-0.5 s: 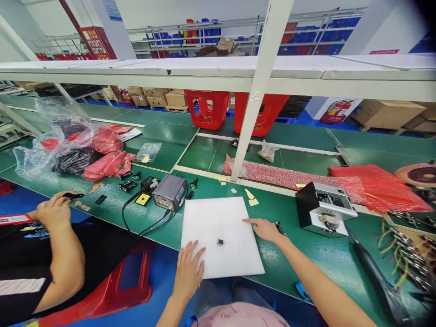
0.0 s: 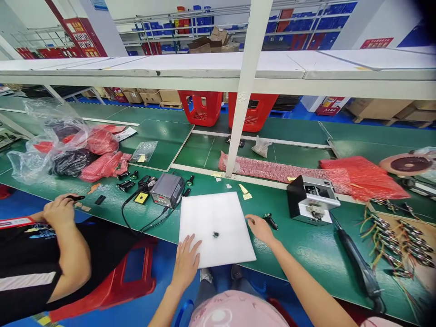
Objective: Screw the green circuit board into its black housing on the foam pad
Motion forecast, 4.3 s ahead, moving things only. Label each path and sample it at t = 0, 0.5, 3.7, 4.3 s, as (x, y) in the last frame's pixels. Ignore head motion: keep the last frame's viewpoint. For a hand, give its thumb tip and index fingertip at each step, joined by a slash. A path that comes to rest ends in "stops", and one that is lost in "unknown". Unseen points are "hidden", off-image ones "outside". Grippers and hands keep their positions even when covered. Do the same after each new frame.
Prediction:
large white foam pad: (215, 229) (217, 225) (227, 233) (227, 233)
right hand: (252, 222)/(247, 220) (243, 231)/(245, 228) unknown

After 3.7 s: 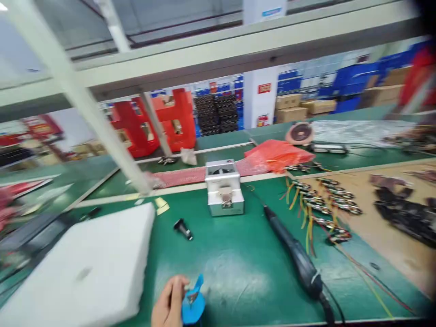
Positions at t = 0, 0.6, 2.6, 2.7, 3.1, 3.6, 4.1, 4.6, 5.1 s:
large white foam pad: (83, 268) (83, 268) (83, 268) (83, 268) (83, 268) (83, 268) (64, 297) (80, 255) (79, 245)

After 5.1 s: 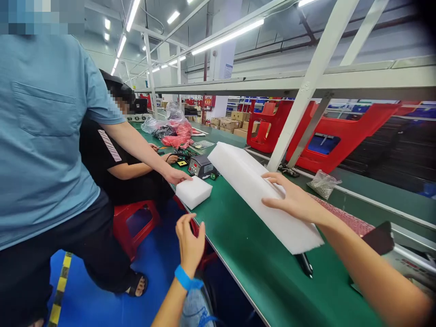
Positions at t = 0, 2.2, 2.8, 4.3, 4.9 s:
large white foam pad: (262, 195) (294, 242) stops
black housing with green circuit board: (305, 264) hidden outside outside outside
left hand: (204, 222)/(197, 214) (226, 255)/(209, 228) outside outside (329, 284)/(296, 279)
right hand: (265, 196)/(263, 177) (361, 295)/(352, 280) outside/(334, 314) outside outside

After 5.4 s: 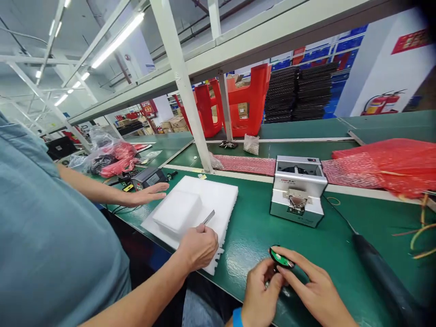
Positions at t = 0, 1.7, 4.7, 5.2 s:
left hand: (245, 248)/(254, 256) (282, 272)/(284, 269) (173, 205)/(181, 193) (172, 179)/(172, 182)

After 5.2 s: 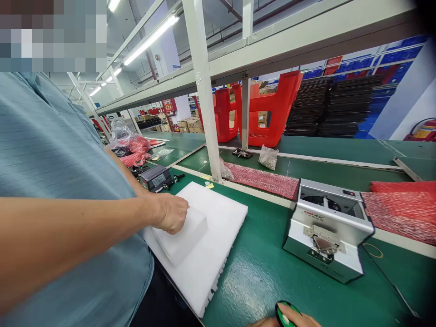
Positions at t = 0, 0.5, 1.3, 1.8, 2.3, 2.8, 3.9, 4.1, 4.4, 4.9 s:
black housing with green circuit board: (288, 314) (288, 318) outside outside outside outside outside outside outside outside
left hand: (175, 186)/(175, 189) (267, 304)/(269, 298) outside/(291, 320) outside outside outside outside outside outside outside

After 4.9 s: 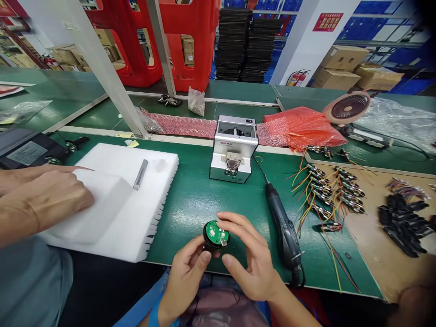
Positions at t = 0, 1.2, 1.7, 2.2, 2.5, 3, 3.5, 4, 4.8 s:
black housing with green circuit board: (215, 236) (214, 237) (217, 234) (209, 244) (205, 253) (220, 254) (219, 252) (220, 255) (215, 248)
left hand: (210, 251)/(216, 234) (208, 248)/(220, 257) (214, 248)/(224, 248) (212, 248)/(223, 239) (205, 243)/(220, 258) (216, 248)/(231, 235) (225, 252)/(232, 235) (224, 266)/(231, 240) (220, 269)/(230, 244)
right hand: (224, 257)/(218, 227) (225, 241)/(215, 230) (230, 239)/(218, 227) (217, 262)/(211, 243) (221, 282)/(211, 228) (218, 278)/(216, 238) (224, 273)/(221, 237) (227, 272)/(217, 255) (230, 260)/(219, 241)

